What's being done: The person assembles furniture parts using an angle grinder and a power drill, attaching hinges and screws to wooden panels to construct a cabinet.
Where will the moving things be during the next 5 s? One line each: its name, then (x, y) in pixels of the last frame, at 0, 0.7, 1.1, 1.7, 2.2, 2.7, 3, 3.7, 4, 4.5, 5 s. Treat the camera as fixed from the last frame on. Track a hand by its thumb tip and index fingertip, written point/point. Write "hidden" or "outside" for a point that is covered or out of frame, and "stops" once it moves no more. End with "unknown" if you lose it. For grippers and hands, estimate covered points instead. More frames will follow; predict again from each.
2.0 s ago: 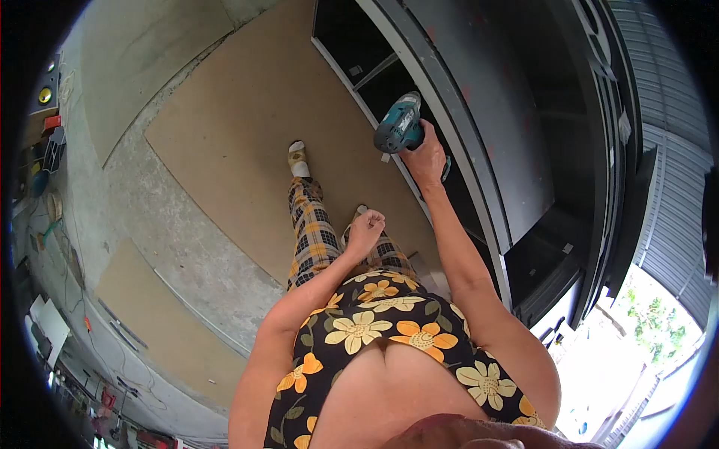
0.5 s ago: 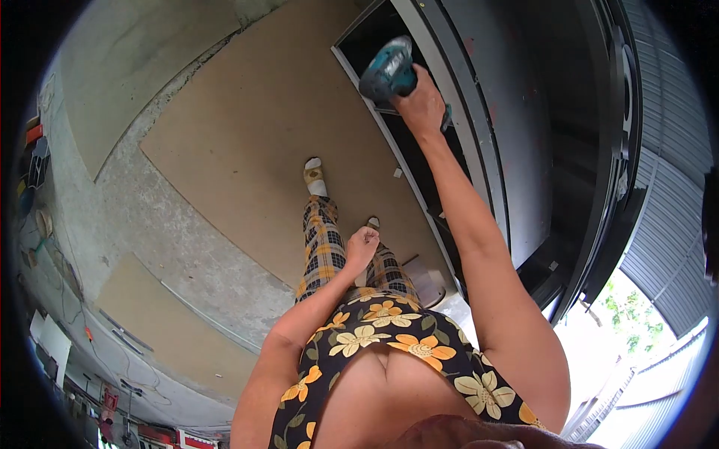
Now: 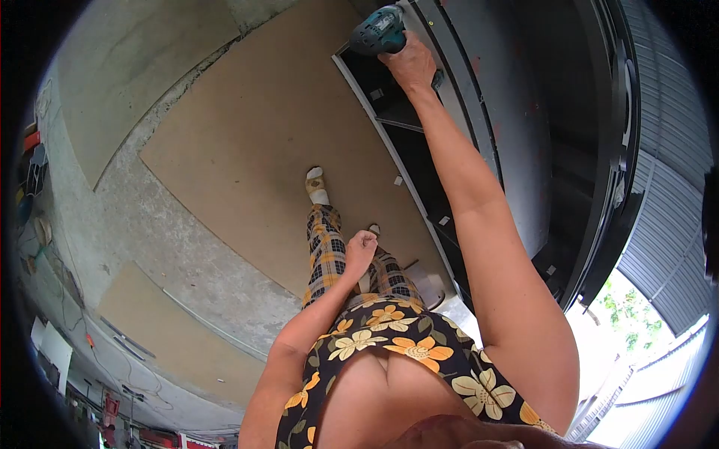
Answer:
teal and black cordless drill: (386, 37) (480, 177) (481, 155) (455, 54) (440, 53) (486, 147) (490, 203) (478, 195) (486, 197) (504, 262) (500, 255)
left hand: (373, 241)/(372, 238) (371, 86)/(373, 81) outside (409, 3)/(399, 5) (412, 5)/(401, 7) (410, 5)/(398, 6) (406, 1)/(390, 3) outside outside outside outside
right hand: (380, 55)/(402, 33) (462, 187)/(470, 178) (463, 161)/(467, 156) (436, 48)/(435, 57) (425, 50)/(424, 60) (472, 136)/(472, 136) (480, 192)/(479, 188) (470, 185)/(466, 188) (477, 188)/(473, 190) (502, 249)/(500, 248) (496, 244)/(493, 245)

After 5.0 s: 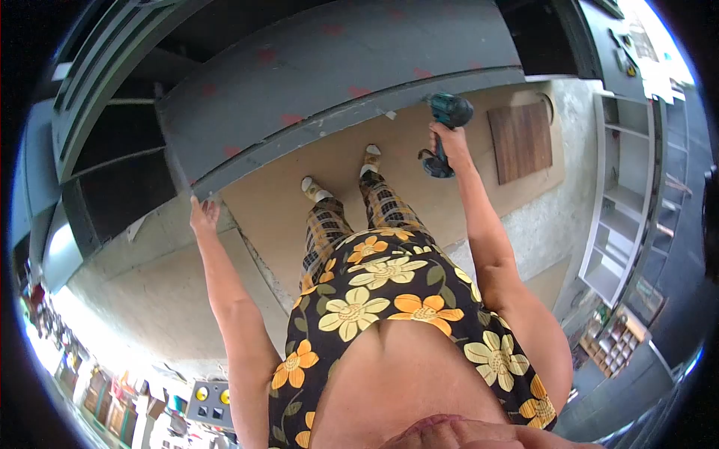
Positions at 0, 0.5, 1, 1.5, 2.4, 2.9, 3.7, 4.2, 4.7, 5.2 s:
teal and black cordless drill: (447, 121) (441, 123) (371, 102) (170, 123) (171, 124) (263, 62) (281, 55) (409, 96) (498, 126) (514, 105)
left hand: (192, 196)/(199, 200) (187, 204)/(194, 206) (196, 200)/(201, 199) (201, 199)/(206, 197) (203, 199)/(209, 197) (202, 198)/(209, 197) (204, 197)/(212, 197) (203, 200)/(205, 205) (247, 178)/(231, 163) (255, 183)/(242, 163)
right hand: (432, 124)/(432, 126) (428, 126)/(425, 127) (358, 113)/(358, 112) (169, 138)/(173, 135) (170, 138)/(177, 137) (253, 75)/(257, 74) (270, 66)/(275, 71) (389, 102)/(390, 97) (485, 124)/(483, 120) (503, 100)/(500, 101)

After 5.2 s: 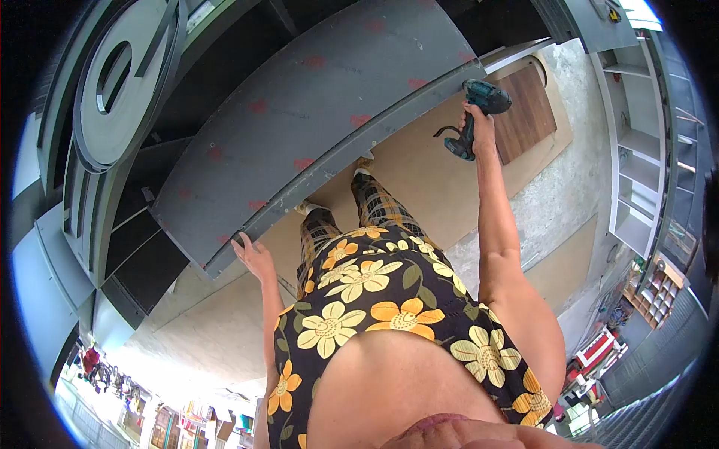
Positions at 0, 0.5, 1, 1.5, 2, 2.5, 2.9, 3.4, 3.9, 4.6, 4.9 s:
teal and black cordless drill: (481, 107) (482, 101) (461, 6) outside (443, 1) (374, 45) (345, 140) (425, 166) (439, 193) (476, 153) (499, 119)
right hand: (467, 104)/(465, 106) (467, 103)/(466, 104) (448, 8)/(444, 11) (433, 0)/(431, 4) (430, 3)/(429, 7) (364, 57)/(361, 60) (343, 159)/(347, 154) (411, 176)/(411, 172) (423, 202)/(425, 202) (464, 162)/(465, 161) (489, 128)/(490, 127)

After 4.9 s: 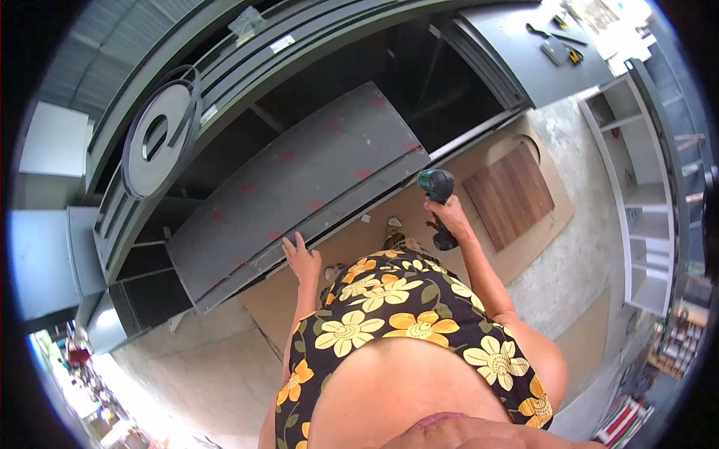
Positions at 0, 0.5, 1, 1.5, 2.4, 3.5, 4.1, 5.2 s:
teal and black cordless drill: (437, 194) (419, 170) (412, 169) (400, 177) (374, 188) (383, 195) (327, 260) (230, 284)
left hand: (313, 252)/(296, 233) (322, 252)/(303, 238) (324, 252)/(306, 238) (315, 233)/(292, 222) (308, 222)/(284, 203) (331, 238)/(309, 223) (314, 300)/(304, 295) (229, 323)/(218, 316)
right hand: (427, 204)/(429, 203) (410, 181)/(411, 180) (405, 182)/(404, 180) (396, 190)/(394, 187) (371, 203)/(371, 199) (387, 209)/(386, 206) (331, 275)/(331, 269) (232, 295)/(235, 289)

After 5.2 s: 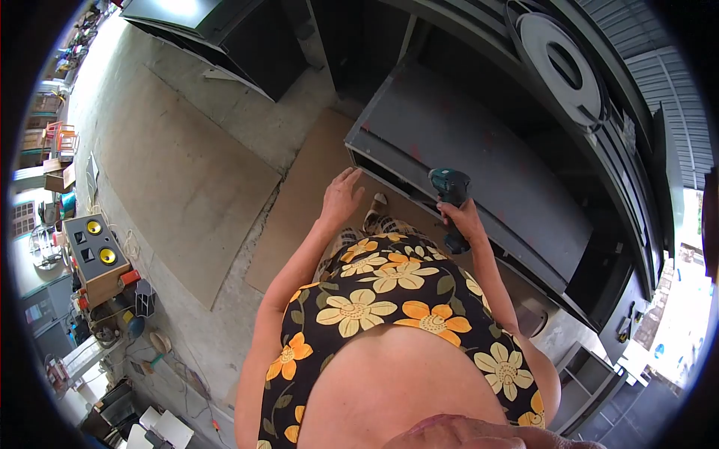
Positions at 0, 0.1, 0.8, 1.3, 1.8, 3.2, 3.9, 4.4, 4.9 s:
teal and black cordless drill: (451, 196) (444, 184) (426, 145) (417, 98) (397, 10) (426, 13) outside outside outside
left hand: (360, 190)/(358, 170) (355, 174)/(352, 155) (314, 65)/(319, 54) (304, 0)/outside outside (308, 0)/outside stops
right hand: (440, 204)/(441, 201) (434, 193)/(437, 194) (408, 144)/(415, 140) (395, 100)/(408, 94) (377, 9)/(390, 15) (410, 10)/(415, 19) outside outside outside

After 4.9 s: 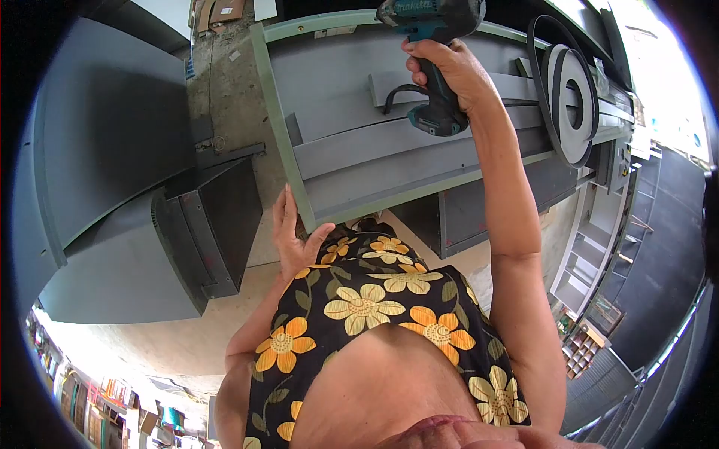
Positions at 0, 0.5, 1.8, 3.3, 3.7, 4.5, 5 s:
teal and black cordless drill: (434, 43) (383, 37) (512, 272) (511, 249) (503, 236) (494, 226) (500, 219)
left hand: (335, 225)/(290, 184) (337, 226)/(290, 183) (421, 234)/(430, 212) (468, 231)/(476, 214) (470, 229)/(477, 212) (475, 229)/(485, 214) (473, 226)/(484, 213)
right hand: (410, 47)/(401, 48) (360, 50)/(353, 52) (502, 277)/(502, 270) (506, 251)/(505, 250) (500, 241)/(500, 234) (494, 238)/(496, 222) (499, 231)/(498, 219)

